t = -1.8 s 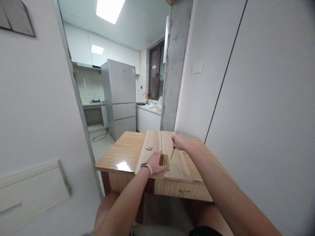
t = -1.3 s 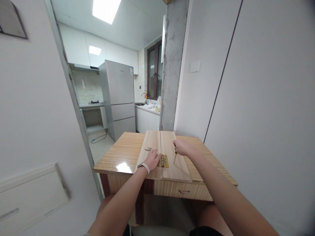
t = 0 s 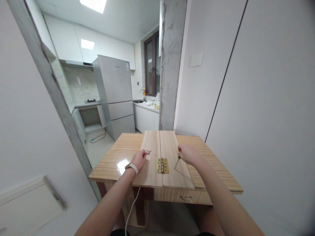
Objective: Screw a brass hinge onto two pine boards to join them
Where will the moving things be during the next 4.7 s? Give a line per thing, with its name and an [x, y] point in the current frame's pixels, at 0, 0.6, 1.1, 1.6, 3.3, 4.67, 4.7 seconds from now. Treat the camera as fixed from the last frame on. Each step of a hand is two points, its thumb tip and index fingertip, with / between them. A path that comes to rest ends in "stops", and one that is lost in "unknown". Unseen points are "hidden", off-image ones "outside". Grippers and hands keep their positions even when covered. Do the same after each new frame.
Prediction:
yellow and black screwdriver: [179, 157] [174, 155] [168, 162] [168, 171] [163, 148] [161, 146] [160, 146]
small dark screw: [146, 153] [156, 159] stops
left hand: [145, 155]/[147, 156] [154, 160]/[157, 160] [156, 160]/[158, 160] [156, 159]/[158, 160] [159, 161]/[160, 160] stops
right hand: [180, 153]/[180, 154] [175, 155]/[173, 152] [167, 164]/[166, 163] [162, 172]/[161, 166] [163, 139]/[163, 146] [159, 139]/[161, 145] [159, 139]/[161, 145]

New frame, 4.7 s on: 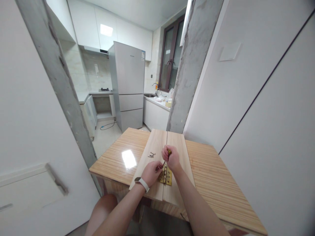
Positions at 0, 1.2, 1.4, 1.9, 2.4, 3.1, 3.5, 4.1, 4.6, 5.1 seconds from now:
right hand: [166, 147]/[168, 155] [166, 145]/[165, 154] [165, 145]/[163, 154] [165, 144]/[163, 152] [166, 146]/[163, 149] [167, 152]/[162, 151] [167, 152]/[162, 151] [165, 149]/[167, 151] [163, 151]/[163, 152] [166, 152]/[163, 151]

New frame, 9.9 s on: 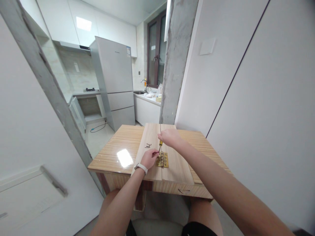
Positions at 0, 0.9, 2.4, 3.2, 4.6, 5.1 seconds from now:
left hand: [158, 154]/[160, 154] [159, 154]/[160, 155] [159, 154]/[160, 154] [159, 154]/[160, 155] [163, 136]/[163, 138] [164, 131]/[163, 139]
right hand: [159, 136]/[163, 137] [161, 138]/[162, 138] [158, 137]/[162, 138] [159, 138]/[162, 137] [165, 149]/[165, 151] [164, 153]/[164, 155]

